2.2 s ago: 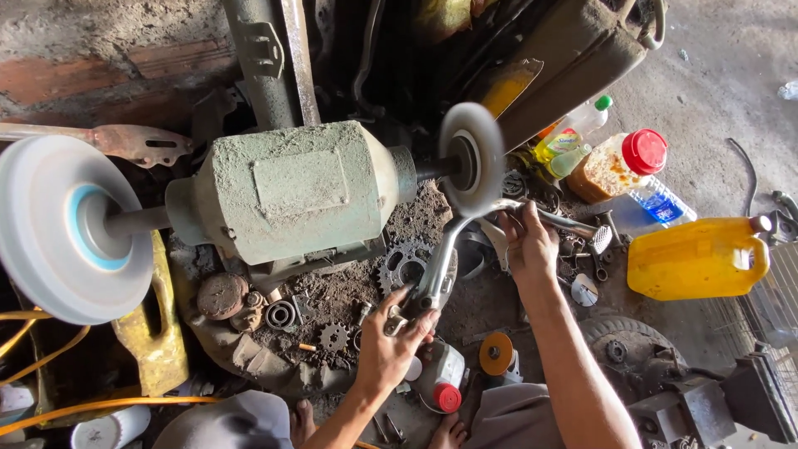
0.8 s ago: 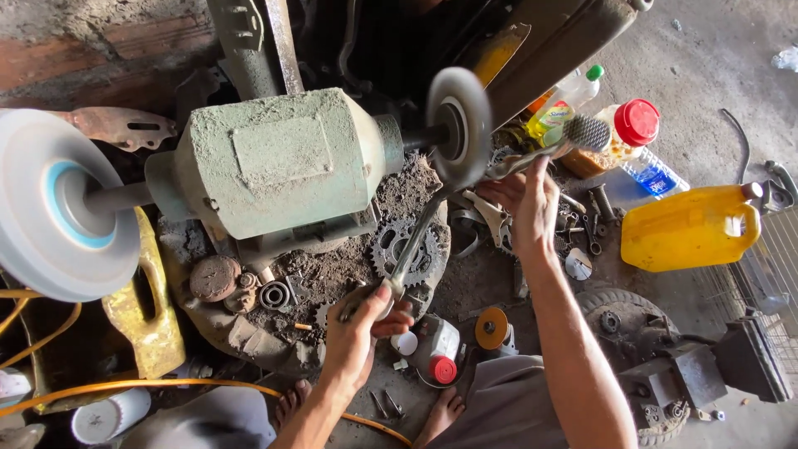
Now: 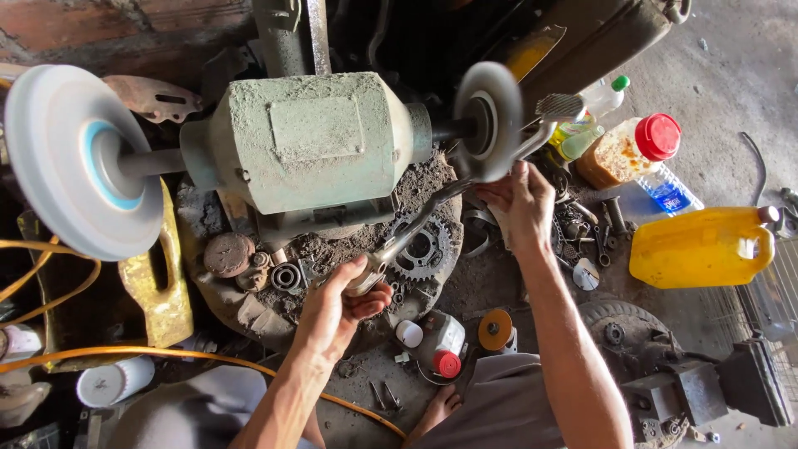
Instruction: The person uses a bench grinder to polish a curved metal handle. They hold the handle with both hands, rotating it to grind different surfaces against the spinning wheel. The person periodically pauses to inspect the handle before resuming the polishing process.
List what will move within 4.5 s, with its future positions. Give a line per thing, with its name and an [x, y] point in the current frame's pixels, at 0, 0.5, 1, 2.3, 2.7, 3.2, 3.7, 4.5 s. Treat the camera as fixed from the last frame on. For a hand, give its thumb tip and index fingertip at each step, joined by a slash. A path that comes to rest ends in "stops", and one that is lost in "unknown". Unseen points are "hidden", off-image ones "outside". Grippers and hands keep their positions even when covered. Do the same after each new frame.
curved metal brake pedal lever: [446, 192] [459, 187] [461, 191] [449, 191] [467, 195] [460, 194] [442, 198] [417, 201]
left hand: [360, 259]/[377, 271] [385, 234]/[399, 243] [371, 274]/[392, 270] [420, 276]/[416, 289] [445, 259]/[432, 272] [435, 267]/[421, 282] [399, 299]/[400, 299] [393, 280]/[408, 294]
right hand: [526, 165]/[504, 167] [545, 148]/[540, 134] [535, 165]/[525, 161] [523, 169]/[505, 181] [569, 167]/[549, 171] [551, 177]/[534, 180] [530, 193]/[517, 178] [527, 159]/[524, 158]

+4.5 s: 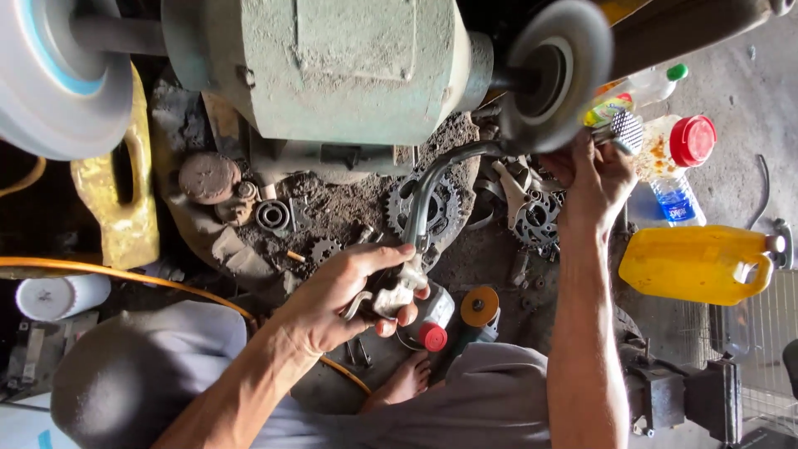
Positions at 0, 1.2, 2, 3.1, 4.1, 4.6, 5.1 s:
curved metal brake pedal lever: [449, 158] [463, 171] [442, 164] [424, 170] [430, 178] [461, 159] [454, 169]
left hand: [409, 247]/[420, 264] [411, 306]/[411, 290] [388, 288]/[386, 294] [389, 304]/[383, 272] [429, 320]/[421, 296] [427, 272]/[423, 257] [378, 264]/[375, 252]
right hand: [585, 136]/[578, 135] [588, 175]/[580, 160] [578, 143]/[544, 144] [538, 172]/[521, 155] [562, 154]/[551, 153] [602, 152]/[576, 155] [534, 158]/[530, 152]

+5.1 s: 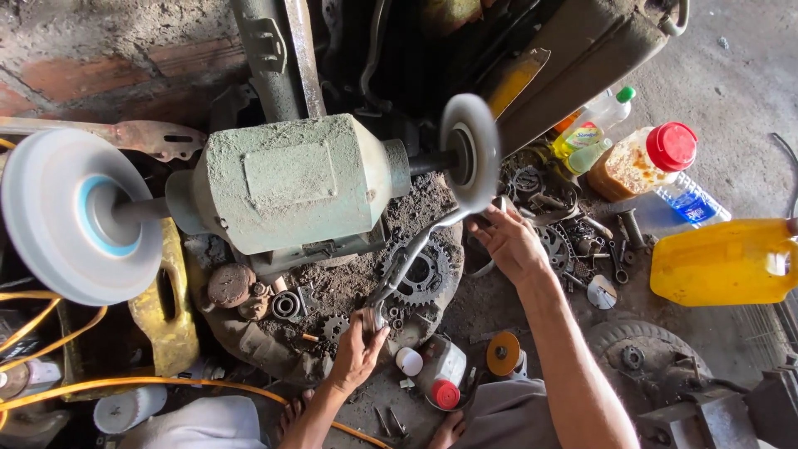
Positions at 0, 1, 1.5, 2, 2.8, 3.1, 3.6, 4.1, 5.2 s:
curved metal brake pedal lever: [426, 232] [448, 239] [463, 227] [518, 314] [446, 291] [444, 278] [439, 307] [471, 307] [532, 307]
left hand: [382, 330]/[378, 319] [403, 313]/[396, 297] [425, 304]/[416, 288] [420, 327]/[423, 311] [378, 333]/[380, 313] [387, 318]/[389, 300] [382, 350]/[381, 333] [384, 347]/[385, 330] [450, 250]/[434, 222]
right hand: [488, 209]/[484, 204] [522, 202]/[518, 200] [556, 201]/[554, 204] [570, 251]/[533, 243] [463, 266]/[448, 250] [467, 249]/[459, 232] [453, 287]/[452, 257] [487, 291]/[471, 266] [534, 276]/[505, 278]

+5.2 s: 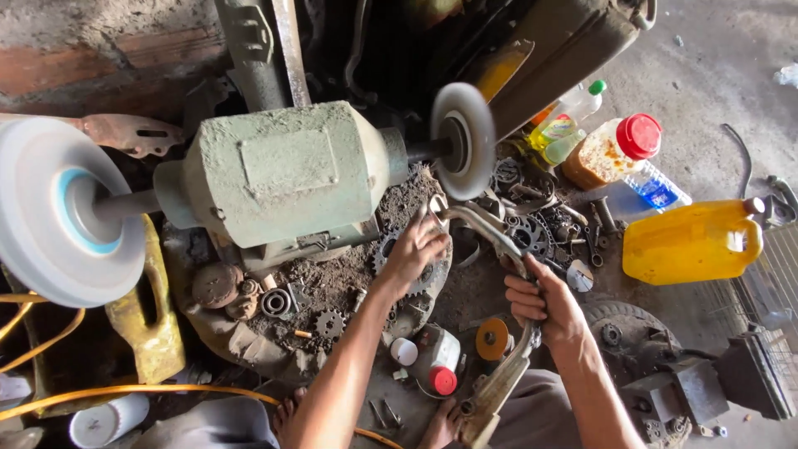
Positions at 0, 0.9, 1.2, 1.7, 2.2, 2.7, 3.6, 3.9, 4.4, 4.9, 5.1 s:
curved metal brake pedal lever: [529, 287] [543, 279] [529, 276] [547, 277] [538, 292] [548, 245] [524, 284] [540, 292] [564, 236] [581, 250] [585, 269]
left hand: [448, 235]/[429, 209] [442, 209]/[441, 199] [427, 207]/[427, 201] [446, 212]/[445, 207] [444, 249]/[435, 230] [458, 230]/[444, 222] [436, 222]/[419, 196] [434, 211]/[425, 209] [415, 191]/[420, 203] [438, 193]/[441, 206] [437, 207]/[441, 216]
right hand: [529, 257]/[501, 261] [530, 230]/[513, 237] [520, 231]/[512, 251] [541, 243]/[546, 274] [541, 270]/[523, 271] [543, 232]/[530, 234] [504, 226]/[497, 258] [510, 258]/[500, 269] [509, 219]/[513, 233] [532, 229]/[541, 248] [535, 242]/[536, 259]

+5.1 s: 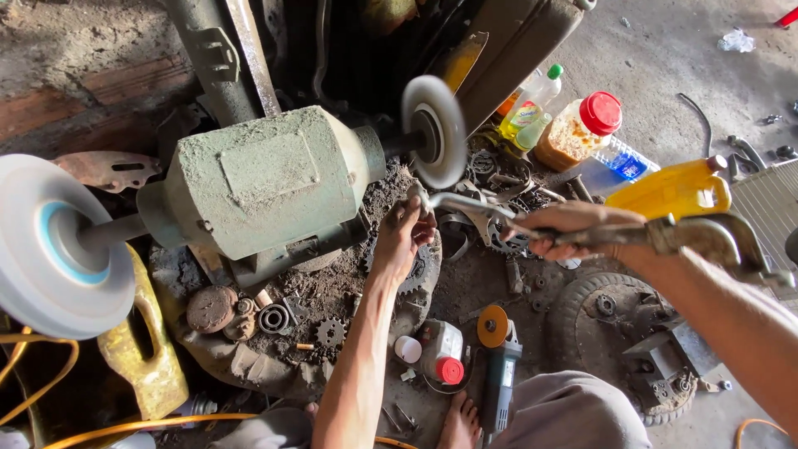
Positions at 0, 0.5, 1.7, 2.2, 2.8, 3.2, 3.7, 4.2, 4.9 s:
curved metal brake pedal lever: [567, 237] [564, 258] [544, 129] [640, 194] [562, 273] [536, 288] [512, 276] [466, 265] [375, 245]
left hand: [419, 199]/[424, 208] [410, 213]/[425, 226] [402, 193]/[418, 197] [426, 246]/[429, 247] [539, 326]/[524, 262] [488, 296]/[491, 297] [465, 318]/[468, 307] [432, 282]/[433, 266] [366, 250]/[360, 265]
right hand: [517, 219]/[521, 236] [613, 214]/[534, 224] [566, 90]/[531, 129] [722, 184]/[651, 169] [602, 235]/[564, 245] [606, 237]/[538, 217] [636, 230]/[591, 197] [567, 229]/[542, 221] [458, 185]/[448, 187]

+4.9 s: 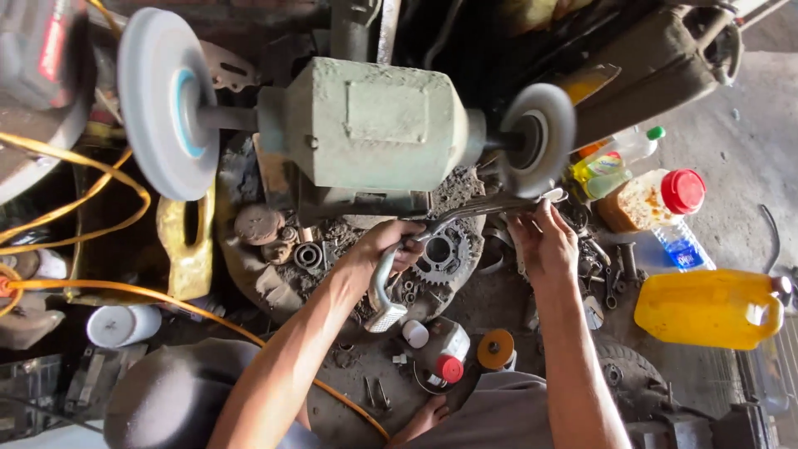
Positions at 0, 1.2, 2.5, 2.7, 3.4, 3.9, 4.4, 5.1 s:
curved metal brake pedal lever: [436, 224] [472, 222] [466, 221] [452, 227] [464, 298] [540, 289] [533, 315] [509, 340]
left hand: [424, 227]/[413, 238] [458, 228]/[458, 235] [444, 232]/[449, 238] [433, 241]/[440, 239] [470, 249]/[483, 257] [522, 241]/[536, 240] [517, 255]/[528, 289] [499, 292]/[503, 333]
right hand: [542, 200]/[531, 198] [590, 189]/[579, 186] [578, 197]/[565, 191] [571, 215]/[555, 206] [507, 221]/[498, 213] [516, 199]/[505, 191] [522, 211]/[514, 199] [527, 245]/[531, 223]

